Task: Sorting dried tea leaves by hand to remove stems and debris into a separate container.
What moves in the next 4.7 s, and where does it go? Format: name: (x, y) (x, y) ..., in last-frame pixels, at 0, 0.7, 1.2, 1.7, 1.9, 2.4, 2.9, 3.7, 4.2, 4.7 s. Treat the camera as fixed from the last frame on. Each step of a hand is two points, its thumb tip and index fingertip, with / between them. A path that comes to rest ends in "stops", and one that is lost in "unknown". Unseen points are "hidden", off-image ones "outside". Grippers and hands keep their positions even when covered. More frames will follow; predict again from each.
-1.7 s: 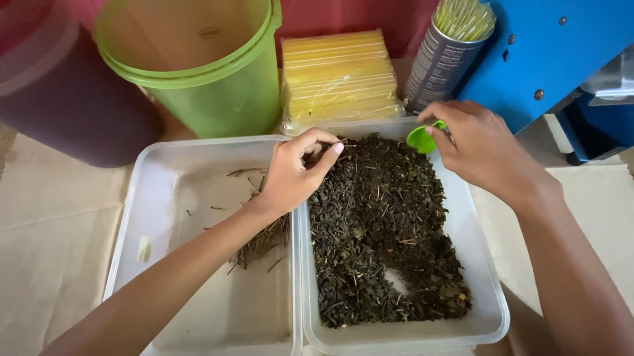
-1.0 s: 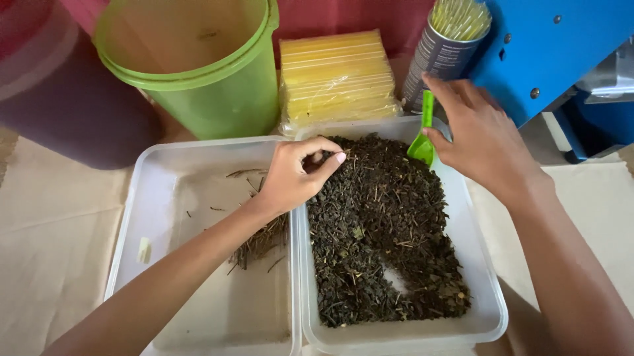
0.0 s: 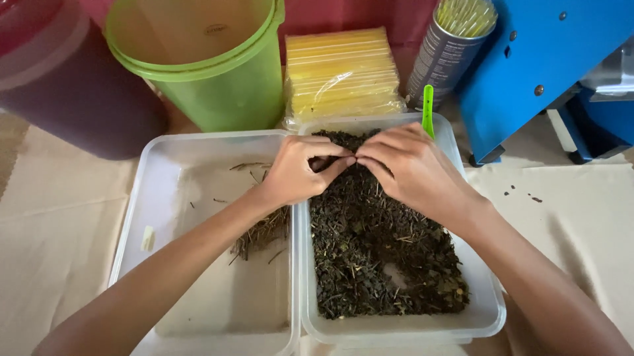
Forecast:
small green plastic scoop: (428, 117) (428, 117) (428, 117) (422, 136) (420, 130) (415, 121) (438, 133) (424, 147) (420, 199) (415, 148)
left hand: (350, 158)/(357, 156) (318, 168)/(321, 172) (275, 187)/(268, 189) (335, 181)/(332, 182) (362, 183)/(357, 184) (386, 193)/(380, 187) (389, 200)/(391, 197) (377, 185)/(377, 183) (361, 175)/(368, 170) (345, 158)/(347, 157)
right hand: (363, 159)/(356, 158) (329, 170)/(328, 170) (279, 196)/(278, 190) (412, 115)/(446, 118) (417, 131)/(442, 126) (410, 131)/(426, 127) (432, 124)/(435, 112) (420, 145)/(415, 147) (409, 196)/(400, 185) (414, 133)/(421, 97)

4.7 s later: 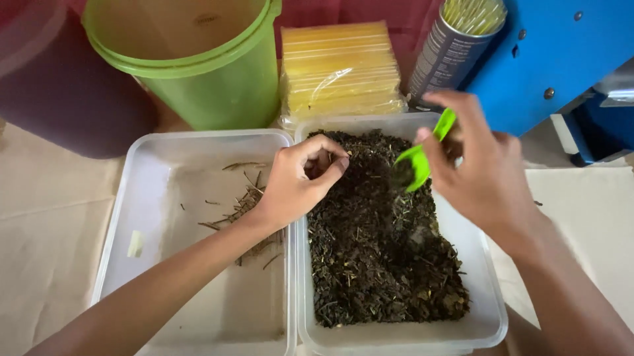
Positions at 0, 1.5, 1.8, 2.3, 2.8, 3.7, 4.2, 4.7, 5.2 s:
small green plastic scoop: (422, 156) (434, 160) (414, 137) (414, 137) (414, 137) (414, 137) (414, 137) (414, 137) (396, 151)
left hand: (346, 163)/(348, 161) (348, 165)/(351, 164) (349, 168)/(349, 166) (347, 164)/(352, 165) (347, 159)/(350, 154) (352, 181)/(364, 177) (353, 179)/(364, 175) (352, 179)/(364, 176) (342, 160)/(348, 143)
right hand: (419, 137)/(427, 100) (419, 153)/(413, 117) (424, 142)/(423, 105) (376, 180)/(372, 176) (389, 163)/(374, 161) (377, 175)/(372, 179) (377, 171)/(368, 174) (380, 172)/(369, 171) (401, 155)/(391, 127)

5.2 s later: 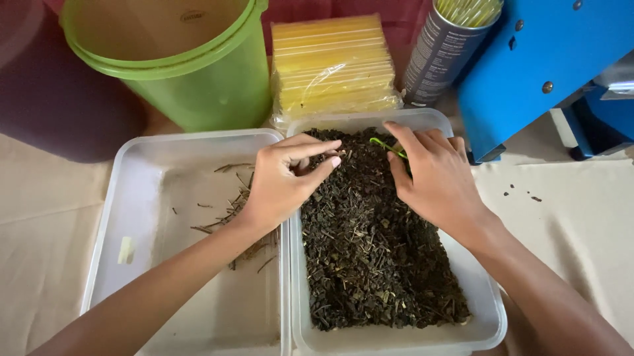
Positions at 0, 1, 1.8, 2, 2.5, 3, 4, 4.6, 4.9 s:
small green plastic scoop: (390, 148) hidden (398, 136) (398, 136) (398, 136) (412, 162) (389, 129) (379, 141) (379, 151)
left hand: (335, 159)/(341, 142) (341, 161)/(348, 153) (355, 185)/(362, 180) (352, 180)/(359, 175) (351, 183)/(358, 181) (344, 177)/(355, 168) (313, 141)/(323, 124) (306, 127)/(320, 116) (319, 145)/(336, 124)
right hand: (396, 152)/(386, 123) (365, 178)/(372, 173) (363, 184)/(369, 185) (365, 180)/(363, 176) (362, 189)/(359, 187) (413, 165)/(403, 138) (396, 143)/(394, 121) (411, 159)/(396, 155) (398, 164)/(384, 157)

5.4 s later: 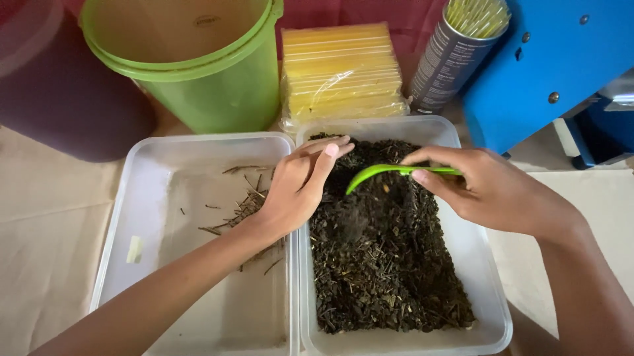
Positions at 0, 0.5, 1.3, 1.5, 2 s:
small green plastic scoop: (391, 170) (406, 224) (410, 274) (400, 261) (398, 236)
left hand: (333, 150)/(313, 199) (336, 152)/(313, 196) (338, 154)/(354, 172) (341, 154)/(320, 200) (343, 154)/(308, 199)
right hand: (413, 180)/(396, 168) (446, 221)/(410, 210) (426, 278)/(422, 292) (420, 260)/(436, 279) (436, 235)/(412, 231)

